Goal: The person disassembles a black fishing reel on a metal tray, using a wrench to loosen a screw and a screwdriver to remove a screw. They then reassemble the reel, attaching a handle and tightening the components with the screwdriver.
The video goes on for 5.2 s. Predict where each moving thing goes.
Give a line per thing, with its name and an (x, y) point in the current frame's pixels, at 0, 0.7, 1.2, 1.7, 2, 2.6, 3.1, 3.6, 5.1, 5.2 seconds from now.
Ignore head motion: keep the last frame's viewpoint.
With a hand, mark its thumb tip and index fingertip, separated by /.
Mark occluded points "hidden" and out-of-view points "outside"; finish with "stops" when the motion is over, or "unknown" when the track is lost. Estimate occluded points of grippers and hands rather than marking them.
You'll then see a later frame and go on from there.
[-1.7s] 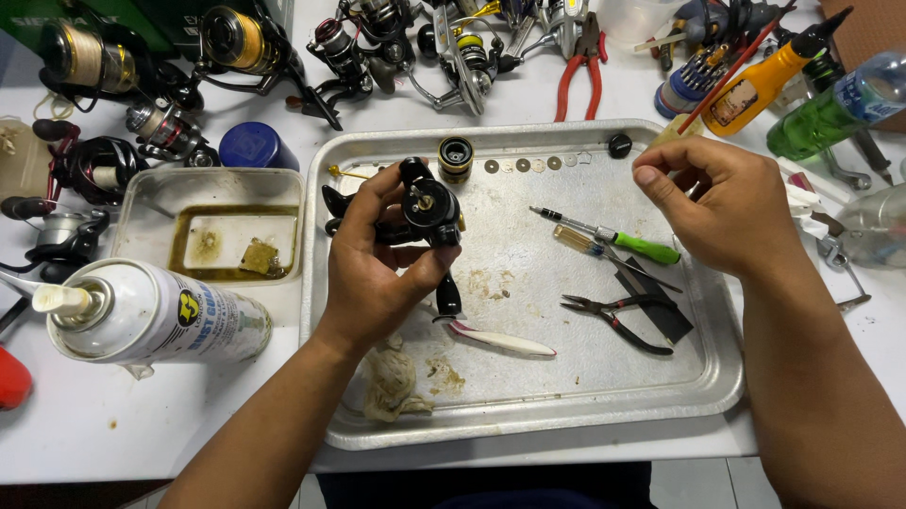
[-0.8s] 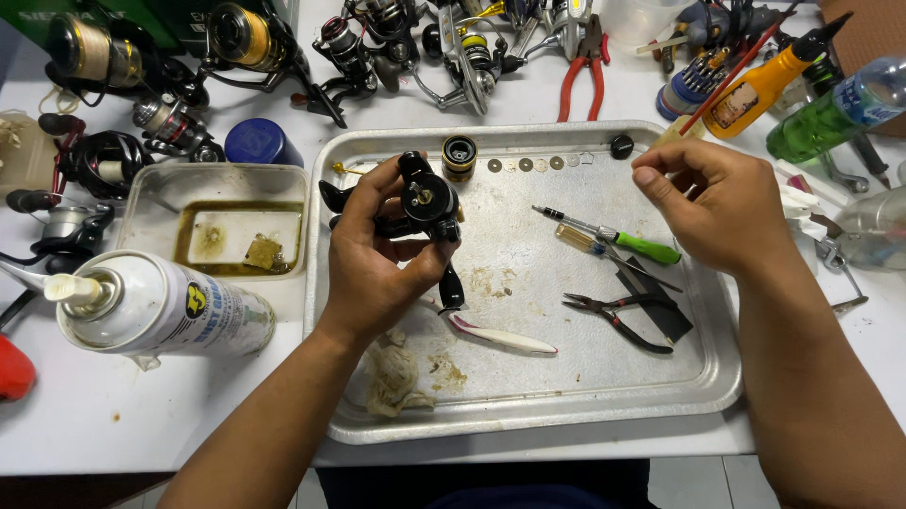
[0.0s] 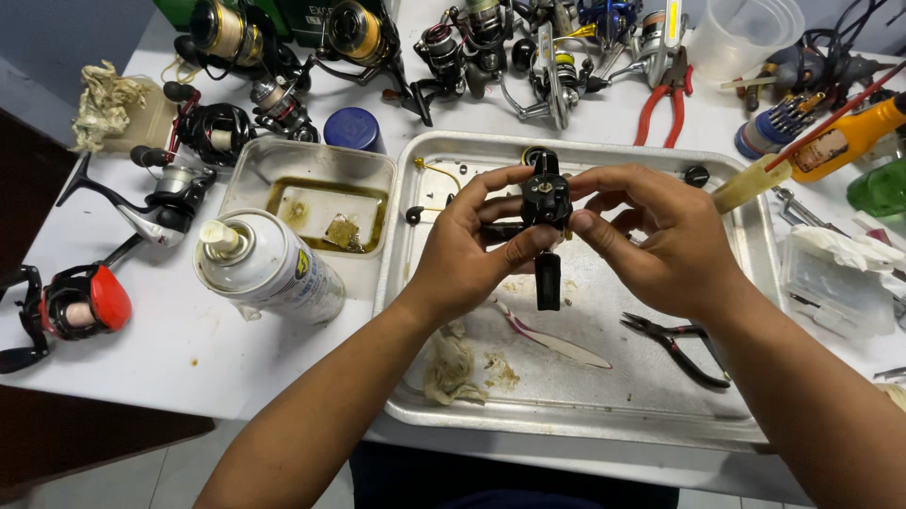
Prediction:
black fishing reel: (544, 205) (537, 193) (583, 202) (519, 236) (454, 202) (468, 209) (512, 242) (533, 263) (568, 298) (570, 298)
small gold cover plate: hidden hidden (511, 206) (511, 206) (511, 206) (526, 224) (614, 242) (563, 250) (577, 281) (579, 280)
left hand: (544, 237)/(531, 176) (514, 208)/(502, 151) (476, 336)/(498, 348) (497, 183)/(526, 171) (420, 145)/(463, 157) (438, 155)/(468, 165) (501, 194)/(515, 213) (526, 222)/(544, 233) (575, 302)/(580, 261) (578, 305)/(581, 262)
right hand: (575, 219)/(572, 187) (577, 203)/(569, 179) (656, 143)/(634, 135) (578, 159)/(554, 146) (554, 156)/(547, 147) (542, 217)/(535, 224) (631, 245)/(613, 238) (582, 256)/(569, 234) (591, 303)/(595, 284) (591, 301)/(596, 284)

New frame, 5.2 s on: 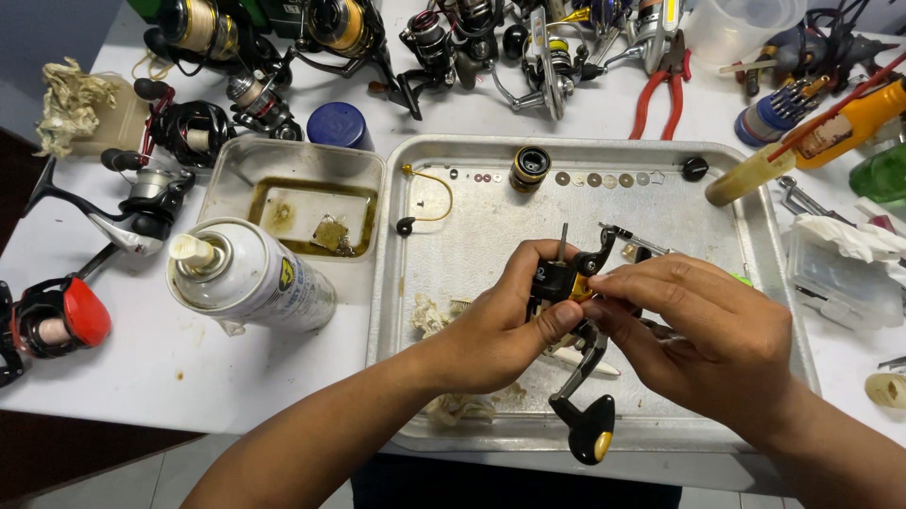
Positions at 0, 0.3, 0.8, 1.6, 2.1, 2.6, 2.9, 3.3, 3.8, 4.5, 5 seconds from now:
black fishing reel: (569, 300) (568, 301) (562, 298) (560, 315) (558, 306) (539, 267) (546, 263) (545, 265) (547, 266) (536, 279) (535, 279)
green-handled screwdriver: (640, 243) (640, 243) (640, 243) (640, 243) (640, 243) (640, 243) (640, 243) (640, 243) (640, 243) (640, 243) (675, 256)
small gold cover plate: (580, 287) (580, 286) (571, 289) (564, 305) (557, 293) (541, 256) (554, 257) (555, 257) (558, 259) (539, 246) (536, 248)
tiny screw: (420, 204) (420, 204) (420, 204) (420, 204) (470, 225) (525, 249) (562, 264) (563, 262) (563, 266) hidden hidden
left hand: (578, 308)/(580, 260) (580, 310)/(580, 263) (575, 304)/(572, 264) (567, 312)/(568, 287) (564, 306)/(563, 285) (553, 269)/(541, 232) (554, 273)/(536, 228) (555, 274)/(535, 228) (557, 279)/(539, 228) (540, 257)/(536, 255) (536, 262)/(536, 258)
right hand: (592, 304)/(597, 287) (590, 304)/(600, 286) (576, 315)/(600, 295) (471, 175)/(463, 173) (432, 196)/(431, 193) (596, 251)/(589, 242) (577, 270)/(568, 265) (574, 273)/(571, 264) (574, 273)/(572, 272) (657, 218)/(658, 210) (709, 270)/(686, 239)

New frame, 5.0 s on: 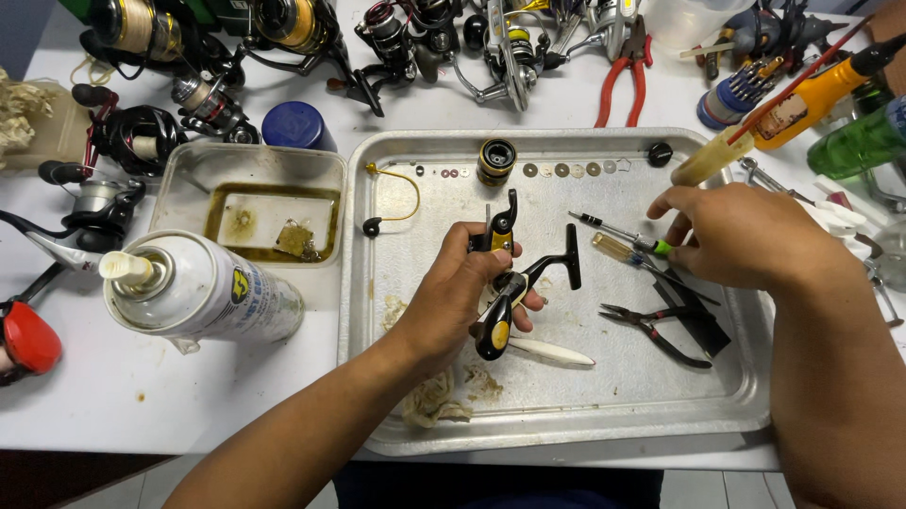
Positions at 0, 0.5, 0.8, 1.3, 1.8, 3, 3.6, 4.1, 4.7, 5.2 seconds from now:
black fishing reel: (505, 273) (505, 287) (515, 301) (516, 300) (517, 299) (516, 298) (516, 296) (509, 292) stops
green-handled screwdriver: (644, 242) (775, 137) (705, 212) (658, 226) (646, 260) (646, 256) (639, 263) (628, 270) (639, 268) (633, 264)
small gold cover plate: (501, 242) (507, 247) (523, 266) (525, 267) (525, 268) (526, 270) (523, 271) (518, 264) stops
left hand: (505, 255)/(506, 251) (508, 259)/(517, 257) (523, 280)/(533, 278) (526, 280)/(530, 278) (526, 281)/(530, 286) (524, 283)/(527, 278) (522, 281)/(517, 277) (517, 276)/(512, 276) (519, 277)/(514, 271) (513, 273)/(509, 268)
right hand: (678, 253)/(655, 224) (831, 140)/(820, 96) (794, 188)/(753, 161) (706, 222)/(795, 124) (693, 258)/(684, 226) (641, 256)/(682, 231) (777, 198)/(737, 134) (762, 271)/(756, 210) (736, 334)/(758, 259) (748, 273)/(736, 241)

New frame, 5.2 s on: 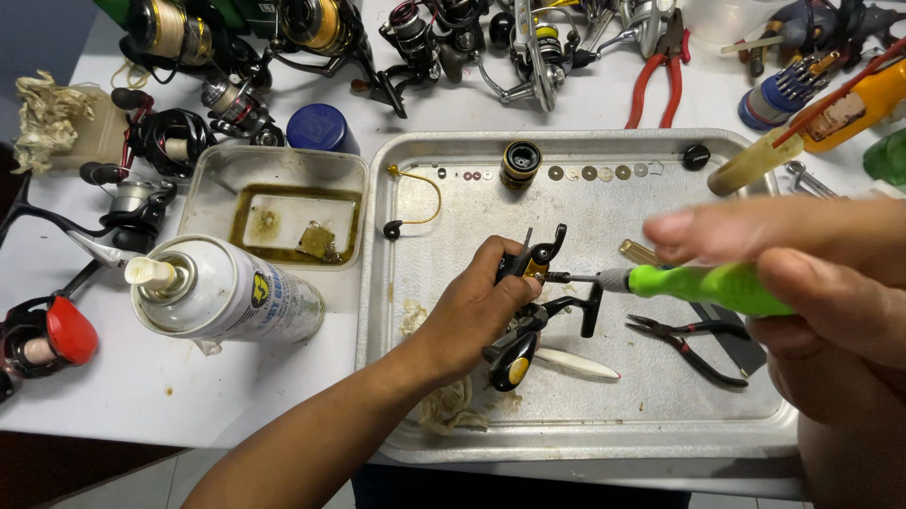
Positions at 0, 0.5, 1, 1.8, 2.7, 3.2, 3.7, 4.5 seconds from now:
black fishing reel: (529, 298) (528, 295) (519, 281) (502, 253) (500, 258) (503, 256) (503, 261) (502, 264)
green-handled screwdriver: (658, 281) (653, 293) (668, 288) (669, 310) (653, 320) (649, 310) (637, 325) (637, 336)
small gold cover plate: (535, 270) (534, 267) (526, 258) (511, 240) hidden hidden hidden hidden
left hand: (532, 281)/(528, 275) (530, 278)/(528, 270) (524, 269)/(519, 251) (506, 257)/(490, 212) (512, 273)/(488, 214) (514, 278)/(491, 220) stops
right hand: (787, 297)/(774, 265) (725, 366)/(772, 335) (717, 370)/(785, 266) (711, 351)/(716, 307) (674, 348)/(669, 327) (671, 328)/(665, 293) (658, 337)/(628, 337) (646, 352)/(642, 322)

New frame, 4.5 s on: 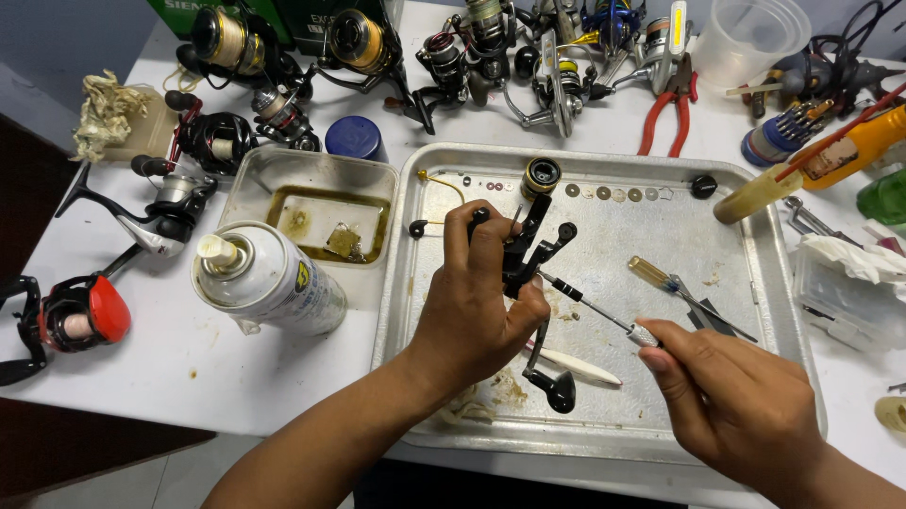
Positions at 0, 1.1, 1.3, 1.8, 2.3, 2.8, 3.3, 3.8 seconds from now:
black fishing reel: (521, 269) (541, 295) (549, 307) (552, 314) (556, 315) (547, 306) (542, 298) (517, 267)
green-handled screwdriver: (646, 336) (648, 288) (664, 290) (664, 290) (664, 290) (664, 290) (664, 290) (681, 258)
small gold cover plate: hidden (552, 284) (562, 301) (564, 307) (566, 313) (558, 299) (553, 287) (526, 256)
left hand: (529, 286)/(514, 231) (571, 300)/(554, 265) (580, 319)/(567, 285) (584, 323)/(567, 293) (586, 330)/(566, 301) (578, 316)/(560, 289) (561, 304)/(552, 271) (538, 270)/(519, 243)
right hand: (651, 356)/(648, 328) (644, 298)/(647, 279) (640, 288)/(638, 255) (621, 287)/(612, 283) (620, 291)/(605, 272) (600, 292)/(602, 269) (624, 263)/(624, 232) (688, 278)/(698, 267)

